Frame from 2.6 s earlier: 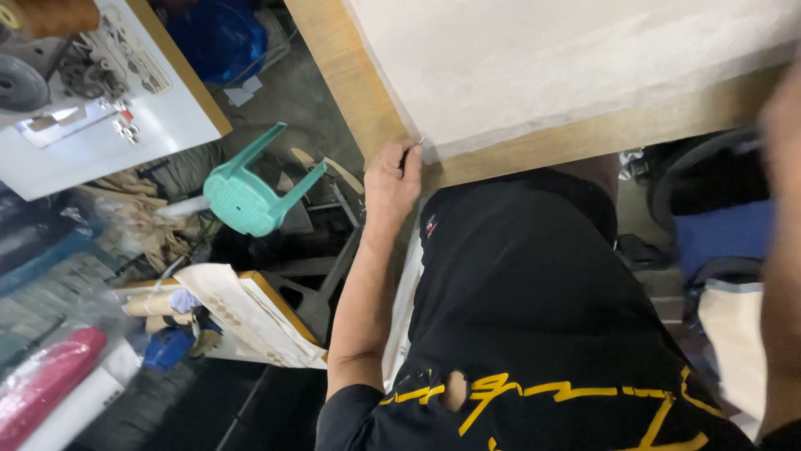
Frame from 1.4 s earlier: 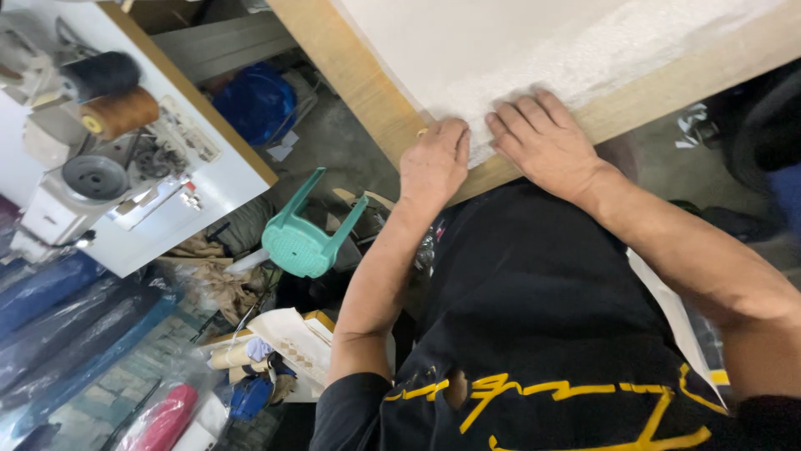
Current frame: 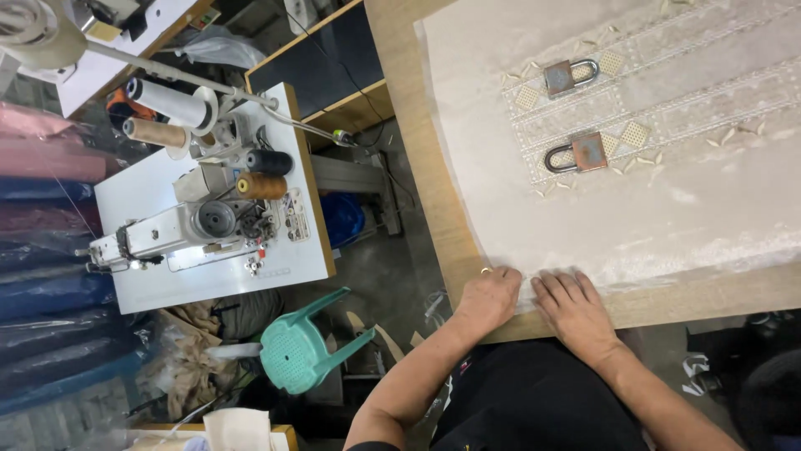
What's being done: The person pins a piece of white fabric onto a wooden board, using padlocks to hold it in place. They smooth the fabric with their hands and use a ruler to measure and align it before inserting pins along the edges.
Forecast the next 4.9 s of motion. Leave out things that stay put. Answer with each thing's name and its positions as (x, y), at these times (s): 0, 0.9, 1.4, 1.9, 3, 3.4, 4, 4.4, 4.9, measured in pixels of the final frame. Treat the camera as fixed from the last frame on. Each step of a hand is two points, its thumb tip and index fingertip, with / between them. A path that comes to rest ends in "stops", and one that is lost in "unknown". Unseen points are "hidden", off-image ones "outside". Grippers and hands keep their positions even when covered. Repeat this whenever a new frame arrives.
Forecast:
white embroidered fabric panel: (613, 144) (580, 242) (577, 251) (624, 188) (590, 141) (590, 141) (595, 150) (598, 159) (594, 189)
left hand: (515, 286)/(512, 285) (474, 271)/(471, 265) (508, 291)/(505, 278) (505, 294)/(503, 292) (412, 86)/(413, 50) (416, 64)/(420, 28) (417, 65)/(419, 26) (415, 64)/(417, 32) (408, 63)/(412, 45)
right hand: (537, 305)/(534, 280) (536, 303)/(536, 281) (566, 311)/(566, 292) (557, 310)/(557, 289) (569, 294)/(569, 290) (571, 290)/(572, 287) stops

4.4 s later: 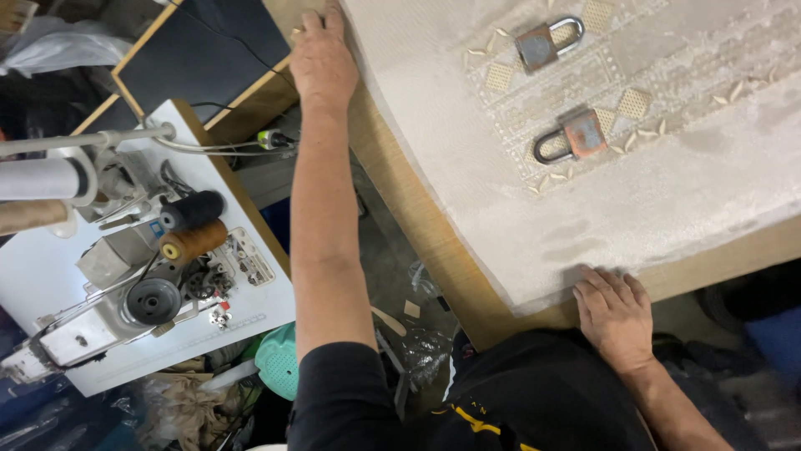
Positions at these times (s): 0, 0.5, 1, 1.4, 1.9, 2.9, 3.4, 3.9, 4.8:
white embroidered fabric panel: (582, 132) (580, 163) (565, 169) (544, 215) (544, 215) (540, 227) (537, 220) (534, 220) (597, 98)
small straight pin: hidden hidden hidden (556, 295) (535, 307) hidden hidden hidden hidden
left hand: (337, 49)/(328, 6) (329, 50)/(327, 25) (328, 47)/(328, 18) (531, 290)/(534, 275) (536, 319)/(532, 310) (514, 293)/(511, 291) (520, 291)/(515, 291) (515, 292)/(513, 287) (514, 287)/(511, 280)
right hand: (578, 286)/(579, 285) (580, 286)/(582, 286) (581, 287)/(583, 286) (565, 289)/(557, 289) (537, 298)/(534, 299) (539, 305)/(542, 291) (540, 302)/(540, 288) (543, 294)/(546, 281) (565, 302)/(564, 286)

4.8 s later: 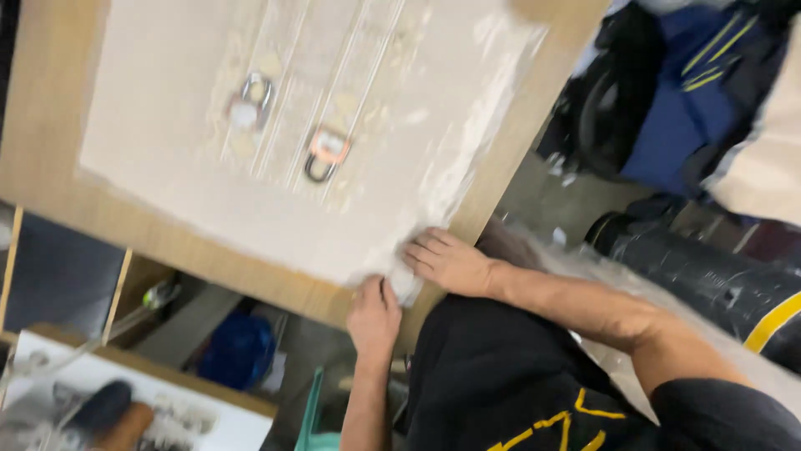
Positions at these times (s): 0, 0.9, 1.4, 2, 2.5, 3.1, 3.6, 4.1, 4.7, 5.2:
white embroidered fabric panel: (307, 119) outside outside (414, 165) (410, 171) (411, 165) (330, 56) outside stops
small straight pin: hidden hidden (539, 121) hidden hidden (433, 209) hidden hidden hidden hidden
left hand: (386, 283)/(381, 279) (561, 49)/(559, 53) (545, 124)/(537, 123) (430, 230)/(424, 230) (430, 222)/(427, 225) (437, 214)/(432, 210) (430, 204)/(425, 195) (575, 8)/(567, 5) outside (579, 22)/(567, 27)
right hand: (411, 272)/(405, 258) outside (543, 122)/(528, 114) (453, 207)/(441, 200) (449, 210)/(436, 201) (452, 206)/(438, 198) (468, 159)/(458, 151) outside outside outside

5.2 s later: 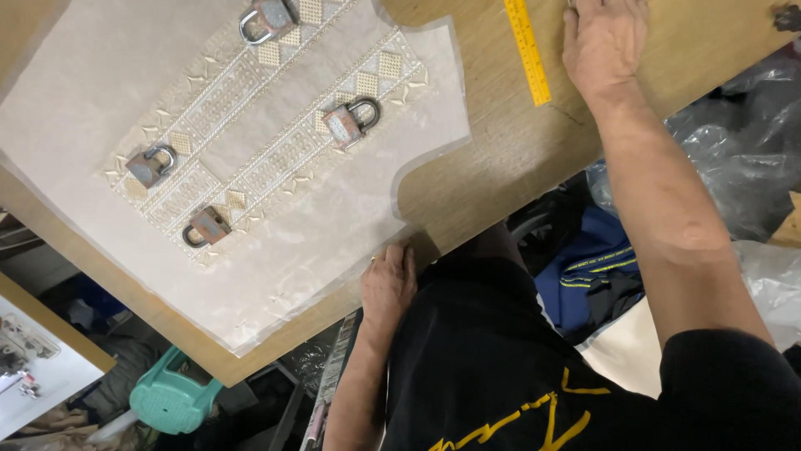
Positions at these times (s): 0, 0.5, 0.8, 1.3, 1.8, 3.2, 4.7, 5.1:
white embroidered fabric panel: (250, 150) (250, 150) (250, 150) (250, 150) (250, 150) (258, 254) (318, 208) (318, 208)
small straight pin: hidden hidden hidden (336, 256) (280, 307) (292, 283) hidden (306, 270)
left hand: (410, 253)/(404, 248) (419, 259)/(413, 260) (419, 261)/(413, 265) (339, 273)/(330, 262) (301, 307)/(297, 302) (308, 282)/(310, 277) (435, 238)/(428, 225) (387, 267)/(385, 257)
right hand: (570, 15)/(576, 5) (507, 43)/(512, 41) (505, 78)/(506, 70) (350, 244)/(350, 244) (313, 303)/(313, 296) (324, 286)/(314, 273) (522, 74)/(518, 69) (401, 261)/(403, 253)

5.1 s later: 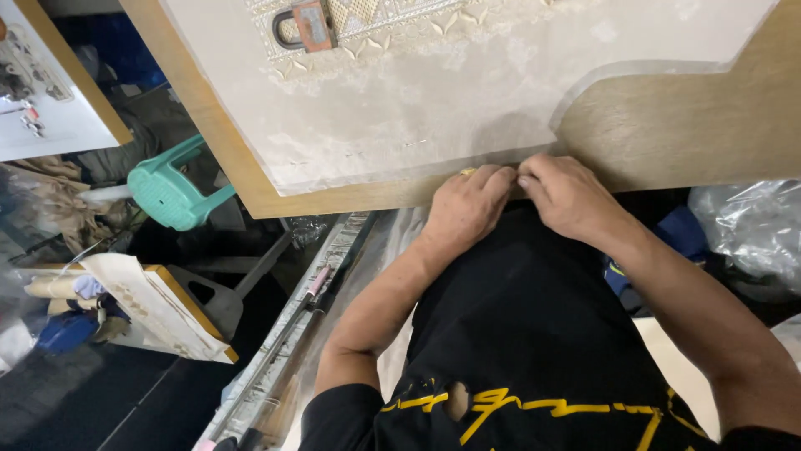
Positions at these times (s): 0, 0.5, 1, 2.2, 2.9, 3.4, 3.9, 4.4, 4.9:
white embroidered fabric panel: (425, 75) (407, 80) (403, 82) (399, 8) outside outside outside (485, 87) (475, 81)
small straight pin: (518, 174) hidden hidden hidden hidden hidden (477, 140) stops
left hand: (509, 185)/(512, 173) (458, 152)/(451, 155) (455, 149)/(451, 149) (453, 154)/(453, 143) outside outside (610, 151)/(595, 154) (535, 150)/(524, 154) (534, 146)/(524, 154)
right hand: (519, 184)/(522, 176) (492, 156)/(487, 140) (485, 159)/(483, 135) (485, 152)/(483, 137) outside outside (730, 132)/(737, 107) (556, 140)/(553, 125) (555, 146)/(550, 127)

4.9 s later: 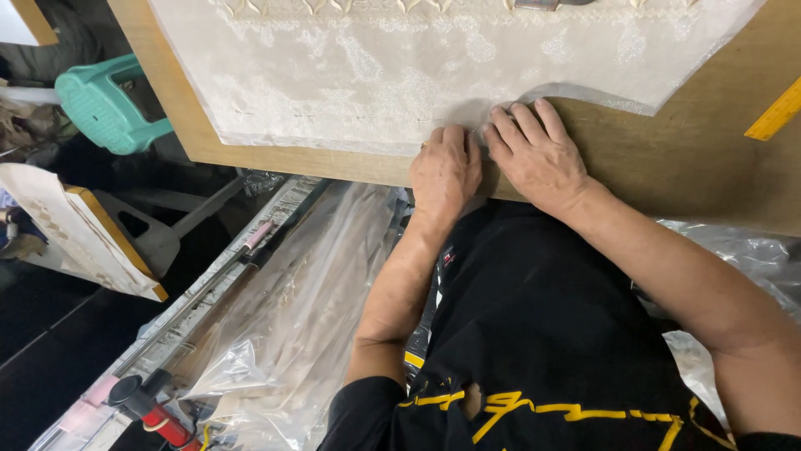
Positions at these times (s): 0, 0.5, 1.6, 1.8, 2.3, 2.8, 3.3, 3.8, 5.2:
white embroidered fabric panel: (413, 63) (416, 68) outside (429, 17) (417, 48) (412, 53) (407, 50) outside (441, 21)
left hand: (472, 139)/(462, 145) (475, 134)/(469, 133) (487, 129)/(479, 118) (482, 127)/(476, 122) (467, 138)/(469, 137) (470, 144)/(466, 135) (473, 137)/(466, 130) (595, 126)/(611, 96) (505, 109)/(501, 106)
right hand: (489, 143)/(487, 124) (490, 140)/(490, 119) (538, 131)/(538, 113) (546, 142)/(545, 120) (513, 117)/(503, 102) (508, 120)/(498, 109) (496, 131)/(498, 109) (605, 154)/(617, 129) (553, 135)/(564, 98)

